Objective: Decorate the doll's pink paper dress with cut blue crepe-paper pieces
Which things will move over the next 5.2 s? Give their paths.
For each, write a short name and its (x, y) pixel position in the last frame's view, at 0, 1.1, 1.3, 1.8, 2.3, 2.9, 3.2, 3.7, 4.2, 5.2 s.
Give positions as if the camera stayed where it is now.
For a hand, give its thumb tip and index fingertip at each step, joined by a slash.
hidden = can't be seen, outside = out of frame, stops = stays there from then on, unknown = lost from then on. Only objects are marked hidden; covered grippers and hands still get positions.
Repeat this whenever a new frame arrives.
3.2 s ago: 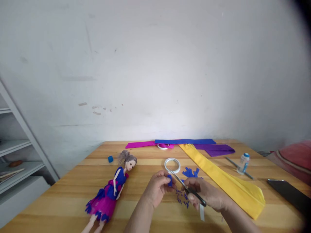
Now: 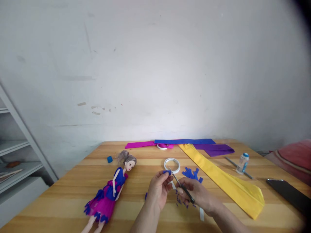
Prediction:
black-handled scissors: (182, 186) (181, 188) (181, 189) (182, 189) (185, 188) (185, 192) (185, 192) (186, 190) (187, 194) (190, 194)
small folded blue crepe-paper piece: (168, 173) (167, 173) (167, 173) (166, 174) (169, 179) (171, 180) (172, 181) (170, 179) (172, 184) (173, 183)
left hand: (169, 173)/(166, 173) (168, 174)/(165, 174) (168, 173)/(165, 173) (167, 174)/(165, 174) (172, 178)/(170, 179) (173, 178)/(171, 181) (173, 179)/(172, 182) (172, 180)/(170, 182) (173, 182)/(172, 185) (174, 183)/(172, 184)
right hand: (178, 191)/(177, 190) (176, 192)/(175, 191) (177, 192)/(176, 193) (177, 195)/(178, 195) (181, 193)/(182, 194) (180, 199)/(181, 199) (180, 199)/(181, 199) (182, 199)/(182, 197) (184, 203)/(186, 205) (187, 206)/(192, 203)

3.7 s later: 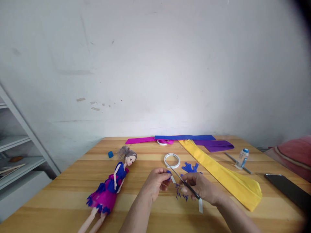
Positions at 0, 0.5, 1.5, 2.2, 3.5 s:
black-handled scissors: (185, 184) (186, 188) (189, 188) (187, 185) (195, 192)
small folded blue crepe-paper piece: (170, 173) (171, 178) (172, 177) (173, 174) (173, 182)
left hand: (172, 174)/(170, 176) (173, 176)/(172, 179) (173, 177)/(172, 179) (174, 174)/(172, 178) (174, 183)/(173, 186)
right hand: (181, 192)/(182, 191) (184, 196)/(185, 198) (187, 198)/(191, 196) (183, 192)/(190, 193) (193, 204)/(191, 201)

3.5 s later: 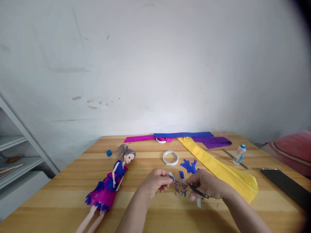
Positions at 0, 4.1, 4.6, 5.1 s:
black-handled scissors: (192, 188) (187, 209) stops
small folded blue crepe-paper piece: (172, 179) (159, 160) (175, 173) (177, 173)
left hand: (172, 180)/(171, 183) (162, 162)/(161, 161) (179, 175)/(176, 173) (178, 177)/(178, 172)

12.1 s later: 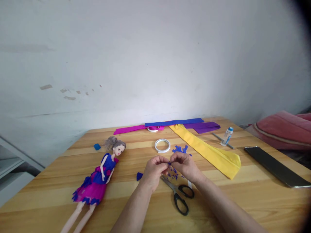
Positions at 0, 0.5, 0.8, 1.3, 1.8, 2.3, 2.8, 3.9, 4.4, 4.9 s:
left hand: (169, 166)/(168, 163) (170, 165)/(169, 162) (168, 167)/(169, 162) (169, 167)/(170, 162) (169, 165)/(169, 162) (169, 165)/(170, 162) (168, 164)/(169, 161) (166, 160)/(165, 159) (166, 160)/(166, 160) (168, 162)/(170, 158)

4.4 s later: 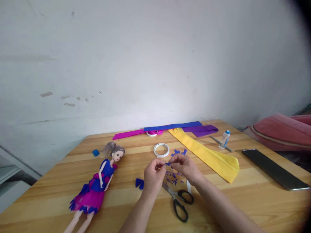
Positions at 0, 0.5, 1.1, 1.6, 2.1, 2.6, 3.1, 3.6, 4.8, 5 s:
left hand: (165, 165)/(165, 165) (167, 167)/(168, 163) (165, 168)/(170, 165) (166, 168)/(170, 163) (165, 168)/(169, 165) (165, 166)/(168, 164) (165, 166)/(168, 164) (165, 165)/(169, 162) stops

